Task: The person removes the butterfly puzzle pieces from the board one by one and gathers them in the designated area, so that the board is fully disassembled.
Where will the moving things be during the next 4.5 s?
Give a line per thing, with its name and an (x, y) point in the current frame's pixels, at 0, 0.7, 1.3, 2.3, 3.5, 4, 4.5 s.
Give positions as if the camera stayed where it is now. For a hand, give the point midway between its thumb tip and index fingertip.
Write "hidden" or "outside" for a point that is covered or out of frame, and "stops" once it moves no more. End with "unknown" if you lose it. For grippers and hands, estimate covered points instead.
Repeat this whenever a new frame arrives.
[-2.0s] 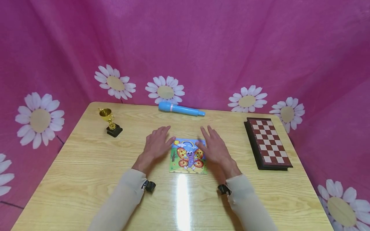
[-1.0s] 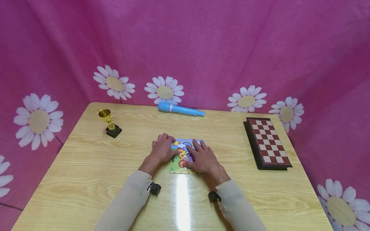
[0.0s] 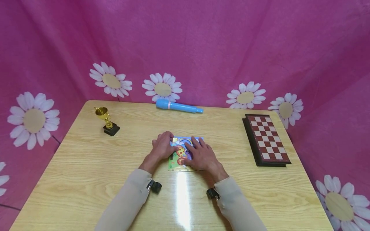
sun puzzle piece: (176, 141) (176, 140) (176, 138) (146, 137) (140, 139) stops
left hand: (179, 141) (179, 140) (178, 136) (149, 133) (151, 131) (172, 137) (183, 143)

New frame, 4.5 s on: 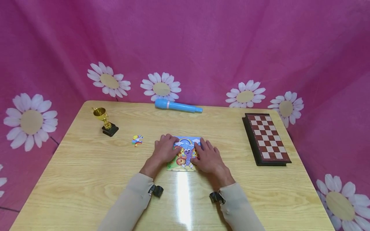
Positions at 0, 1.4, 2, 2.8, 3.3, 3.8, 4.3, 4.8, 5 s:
rainbow puzzle piece: (185, 142) (185, 142) (185, 141) (173, 138) (160, 139) (154, 139) stops
left hand: (182, 143) (184, 143) (187, 140) (174, 134) (160, 134) (154, 134) (155, 134) (157, 136) (166, 135)

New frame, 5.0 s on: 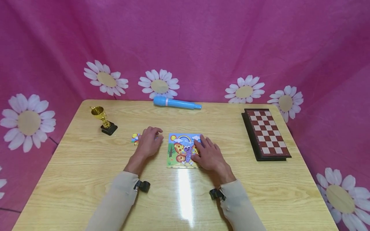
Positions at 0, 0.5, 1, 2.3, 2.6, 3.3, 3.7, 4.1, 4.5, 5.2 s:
cloud and wing tip puzzle piece: (196, 138) (196, 138) (196, 138) (196, 139) (196, 139) (195, 138) (183, 137) (172, 136) (165, 136) (164, 138)
left hand: (165, 133) (184, 139) (193, 143) (195, 140) (194, 141) (195, 136) (183, 133) (173, 131) (166, 132) (165, 131)

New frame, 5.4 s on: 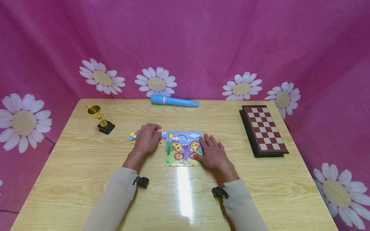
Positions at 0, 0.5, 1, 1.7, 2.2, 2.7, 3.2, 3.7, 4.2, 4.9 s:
tree and wing puzzle piece: (174, 147) (174, 147) (174, 147) (174, 147) (176, 146) (175, 147) (166, 143) (148, 145) (135, 145) (133, 147)
left hand: (164, 130) (176, 141) (179, 147) (178, 147) (178, 146) (176, 146) (168, 141) (151, 142) (138, 143) (136, 142)

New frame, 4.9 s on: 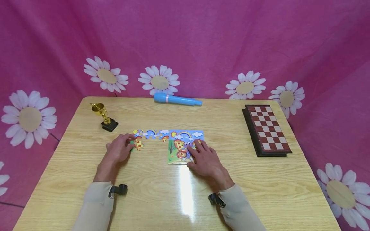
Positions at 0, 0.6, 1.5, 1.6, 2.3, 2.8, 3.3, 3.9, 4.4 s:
butterfly face puzzle piece: (187, 145) (187, 145) (187, 145) (187, 145) (187, 145) (187, 146) (186, 145) (186, 144) (175, 146)
left hand: (139, 140) (150, 137) (180, 143) (183, 144) (187, 145) (187, 145) (187, 144) (186, 140) (175, 140)

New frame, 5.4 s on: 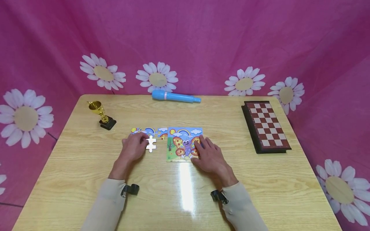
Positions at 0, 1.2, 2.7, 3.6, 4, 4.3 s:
left hand: (152, 138) (172, 139) (195, 141) (196, 142) (195, 141) (190, 139)

